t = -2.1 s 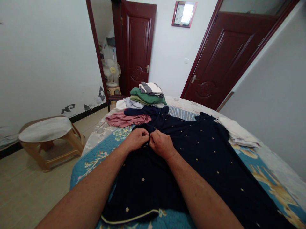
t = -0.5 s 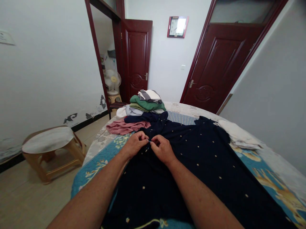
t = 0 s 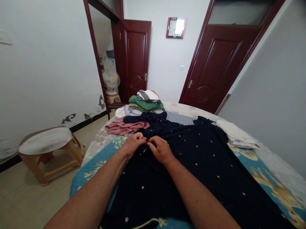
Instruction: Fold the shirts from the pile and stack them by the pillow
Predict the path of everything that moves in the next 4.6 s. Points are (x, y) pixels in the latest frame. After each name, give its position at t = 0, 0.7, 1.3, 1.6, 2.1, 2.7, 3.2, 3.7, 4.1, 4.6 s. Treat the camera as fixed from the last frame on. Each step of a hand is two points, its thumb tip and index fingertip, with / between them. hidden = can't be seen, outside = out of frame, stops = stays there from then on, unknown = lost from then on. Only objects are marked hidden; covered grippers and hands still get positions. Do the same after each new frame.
left hand: (146, 141)/(140, 141) (147, 142)/(141, 142) (148, 145)/(150, 140) (149, 149)/(149, 146) (143, 139)/(144, 132) (132, 129)/(134, 128) (137, 137)/(139, 124) (138, 131)/(138, 128) (143, 136)/(138, 137) unknown
right hand: (149, 143)/(148, 143) (149, 147)/(147, 146) (151, 143)/(150, 143) (151, 141)/(152, 135) (155, 138)/(153, 132) (156, 140)/(154, 136) (153, 137)/(151, 132) (151, 144)/(148, 134) (156, 141)/(151, 139) (156, 139)/(152, 137)

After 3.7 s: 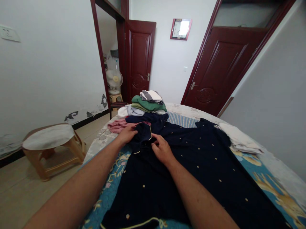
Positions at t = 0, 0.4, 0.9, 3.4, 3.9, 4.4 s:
navy dotted polo shirt: (191, 165) (191, 165) (189, 162) (189, 169) (193, 175) (181, 169)
left hand: (140, 131)/(140, 127) (145, 136)/(140, 137) unknown
right hand: (153, 144)/(150, 134) (158, 142)/(153, 140) (158, 139)/(154, 137) outside outside outside

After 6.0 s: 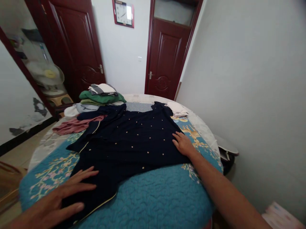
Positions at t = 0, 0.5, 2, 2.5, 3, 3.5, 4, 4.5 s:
navy dotted polo shirt: (133, 141) (133, 140) (136, 153) (135, 152) (137, 149) (138, 143) (139, 142) (136, 139)
right hand: (173, 141)/(172, 135) (196, 159)/(190, 154) (207, 158)/(204, 157) (196, 148)/(193, 146) (169, 121)/(170, 121) (164, 113)/(164, 115) (169, 111)/(169, 112) (169, 120)/(169, 122)

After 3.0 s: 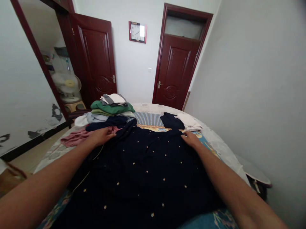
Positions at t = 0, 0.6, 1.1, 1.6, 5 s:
navy dotted polo shirt: (146, 169) (146, 161) (147, 158) (145, 155) (145, 151)
left hand: (116, 134)/(112, 133) (128, 123)/(126, 125) (122, 117)/(121, 119) (128, 116)/(127, 116) (128, 126)/(123, 118)
right hand: (182, 136)/(183, 135) (176, 126)/(176, 128) (182, 123)/(181, 125) (182, 135)/(181, 136) (183, 130)/(183, 131)

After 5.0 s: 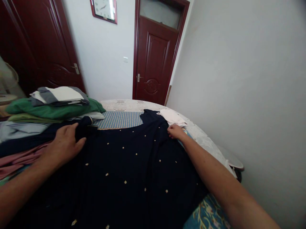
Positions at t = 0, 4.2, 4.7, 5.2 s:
navy dotted polo shirt: (117, 172) (118, 187) (118, 186) (104, 192)
right hand: (167, 131)/(167, 131) (216, 181)/(205, 171) (229, 197)/(222, 194) (234, 205)/(230, 203)

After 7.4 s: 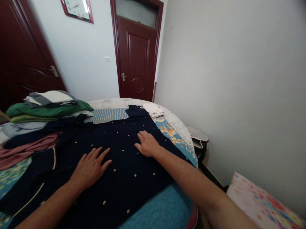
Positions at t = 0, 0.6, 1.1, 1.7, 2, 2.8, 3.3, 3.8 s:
navy dotted polo shirt: (115, 160) (118, 160) (120, 159) (117, 160) (118, 160) (121, 157) (115, 161) (114, 172)
left hand: (109, 161)/(109, 149) (107, 164)/(103, 151) (101, 156)/(97, 147) (93, 157)/(88, 148) (104, 150)/(102, 141) (103, 130)/(98, 126) (101, 143)/(100, 137) (90, 174)/(92, 159)
right hand: (134, 146)/(137, 135) (152, 131)/(155, 126) (102, 151)/(102, 141) (145, 125)/(148, 121) (138, 126)/(139, 122) (136, 123)/(139, 119) (126, 134)/(126, 132) (132, 153)/(133, 145)

